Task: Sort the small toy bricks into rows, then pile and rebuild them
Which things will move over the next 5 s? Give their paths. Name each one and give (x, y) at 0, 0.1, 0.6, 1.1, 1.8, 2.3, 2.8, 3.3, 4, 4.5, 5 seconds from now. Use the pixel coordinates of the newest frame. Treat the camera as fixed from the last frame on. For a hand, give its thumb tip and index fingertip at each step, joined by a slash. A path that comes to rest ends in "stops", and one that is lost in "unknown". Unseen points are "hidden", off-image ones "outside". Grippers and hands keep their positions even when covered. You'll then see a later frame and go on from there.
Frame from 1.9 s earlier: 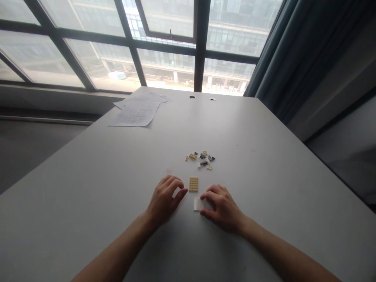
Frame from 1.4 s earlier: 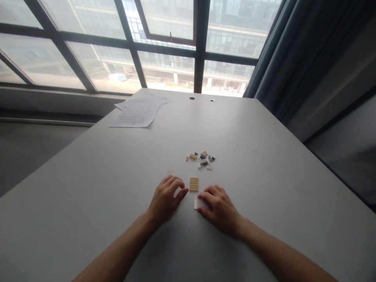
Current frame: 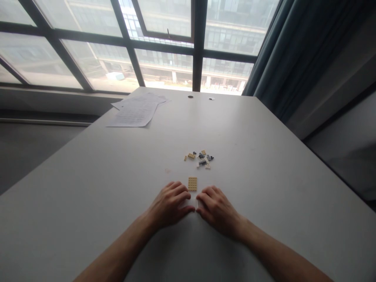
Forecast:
tan 2x4 brick: (192, 156) (192, 156) (192, 156) (192, 156) (192, 156) (196, 157) (208, 177) (206, 180) stops
left hand: (195, 207)/(190, 203) (195, 208)/(190, 202) (195, 210)/(193, 201) (195, 209)/(194, 199) (184, 166)/(185, 159) (196, 161)/(195, 154) (205, 184)/(208, 176) (207, 186)/(206, 176) (203, 182)/(204, 173) (198, 177)/(200, 174) (208, 192)/(212, 186)
right hand: (199, 208)/(197, 204) (198, 208)/(196, 202) (202, 209)/(199, 200) (201, 208)/(199, 199) (201, 204)/(199, 195) (204, 197)/(202, 188) (206, 181)/(207, 181) (210, 178)/(207, 178) (208, 180)/(206, 177) (207, 181)/(203, 178) (210, 180)/(207, 180)

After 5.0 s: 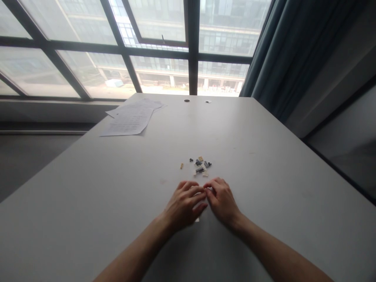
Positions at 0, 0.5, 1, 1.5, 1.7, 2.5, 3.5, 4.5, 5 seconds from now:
long gray brick: (199, 170) (199, 170) (199, 171) (206, 193) (203, 191) (205, 192) (204, 192) (206, 189) (207, 191)
left hand: (206, 203)/(209, 197) (199, 195)/(199, 194) (196, 191)/(197, 188) (201, 197)/(205, 192) (200, 196)/(203, 192) (201, 196)/(200, 195) (199, 194)/(202, 191) (200, 193)/(202, 189) (201, 194)/(204, 193)
right hand: (208, 189)/(204, 190) (207, 175)/(203, 169) (199, 171)/(197, 172) (204, 192)/(207, 192) (204, 194)/(205, 191) (209, 187)/(207, 190) (207, 192)/(208, 189) (205, 198)/(204, 185) (208, 198)/(205, 187)

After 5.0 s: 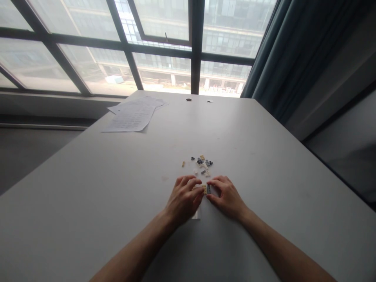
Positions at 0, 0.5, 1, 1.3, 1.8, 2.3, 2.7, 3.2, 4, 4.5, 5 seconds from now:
short gray plate: (203, 172) (203, 172) (203, 172) (203, 172) (203, 172) (203, 172) (202, 171) (217, 181) (223, 203) (221, 203) (220, 202)
left hand: (203, 192)/(206, 191) (203, 192)/(205, 191) (203, 192)/(205, 191) (201, 191)/(206, 189) (183, 175)/(185, 171) (170, 173)/(174, 169) (172, 173)/(176, 170) (173, 172)/(177, 170) (190, 177)/(191, 176) (208, 165)/(206, 162) (211, 162)/(210, 162)
right hand: (209, 196)/(206, 185) (209, 195)/(206, 184) (208, 196)/(205, 184) (207, 196)/(205, 181) (208, 194)/(207, 183) (212, 177)/(209, 172) (201, 172)/(200, 171) (218, 184)/(215, 179) (222, 207)/(218, 201) (217, 206)/(215, 198) (218, 205)/(214, 197)

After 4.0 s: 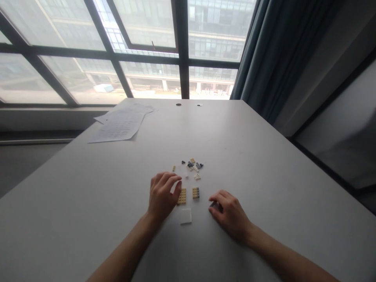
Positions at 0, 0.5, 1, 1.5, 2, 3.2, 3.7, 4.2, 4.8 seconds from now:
short gray plate: (213, 204) (210, 204) (209, 204) (211, 206) (206, 210) stops
short gray plate: (192, 168) (191, 170) (190, 172) (189, 175) (203, 210) stops
chunky dark gray brick: (190, 164) (190, 164) (190, 164) (190, 164) (190, 164) (190, 164) (188, 164) (188, 180) (194, 188)
left hand: (179, 182)/(180, 181) (199, 168)/(196, 165) (201, 165)/(200, 165) (187, 178)/(191, 176) (201, 213)/(204, 209) (192, 191)/(190, 184) (190, 165)/(191, 164) (186, 181)/(190, 180) (194, 189)/(197, 191)
right hand: (213, 208)/(209, 203) (208, 208)/(206, 200) (209, 207)/(205, 199) (217, 215)/(207, 204) (210, 213)/(204, 208) (208, 211)/(206, 204) (208, 209)/(206, 204) (208, 204)/(205, 193) (199, 196)/(195, 189)

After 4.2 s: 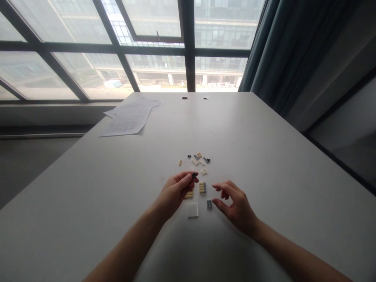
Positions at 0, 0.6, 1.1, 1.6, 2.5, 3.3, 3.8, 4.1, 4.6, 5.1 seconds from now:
chunky dark gray brick: (194, 175) (201, 183) (173, 184) (178, 188) (214, 219) (212, 216) stops
thin gray plate: (205, 159) (205, 159) (205, 159) (205, 159) (205, 159) (205, 159) (206, 159) (206, 159) (210, 161) (232, 181)
left hand: (193, 176)/(196, 175) (202, 184)/(204, 186) (177, 185)/(171, 189) (182, 189)/(175, 193) (189, 194)/(181, 201) (175, 185)/(171, 192) (175, 185)/(173, 189) (175, 186)/(172, 190) (180, 178)/(179, 175) (197, 157)/(195, 158)
right hand: (215, 199)/(212, 188) (206, 192)/(202, 184) (219, 181)/(216, 180) (219, 182)/(216, 181) (220, 224)/(218, 216) (217, 209)/(216, 206) (208, 163)/(202, 158) (209, 164)/(203, 159) (211, 165)/(208, 160) (233, 184)/(229, 178)

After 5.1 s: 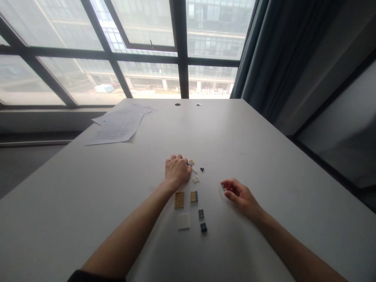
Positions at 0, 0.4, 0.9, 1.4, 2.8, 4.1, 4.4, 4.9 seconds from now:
thin gray plate: (224, 189) (226, 183) (225, 184) (226, 184) (217, 198) stops
thin cream plate: (195, 171) (195, 171) (195, 171) (195, 171) (195, 171) (195, 171) (199, 170) (209, 171)
left hand: (189, 165)/(188, 165) (191, 165)/(188, 167) (195, 166)/(189, 167) (196, 167)/(193, 168) (213, 202)/(212, 191) (165, 184)/(166, 181) stops
right hand: (225, 192)/(222, 185) (230, 188)/(223, 182) (229, 188)/(223, 183) (230, 186)/(224, 182) (219, 202)/(215, 191) (203, 178)/(198, 168) (200, 173)/(196, 168) (214, 167)/(203, 174)

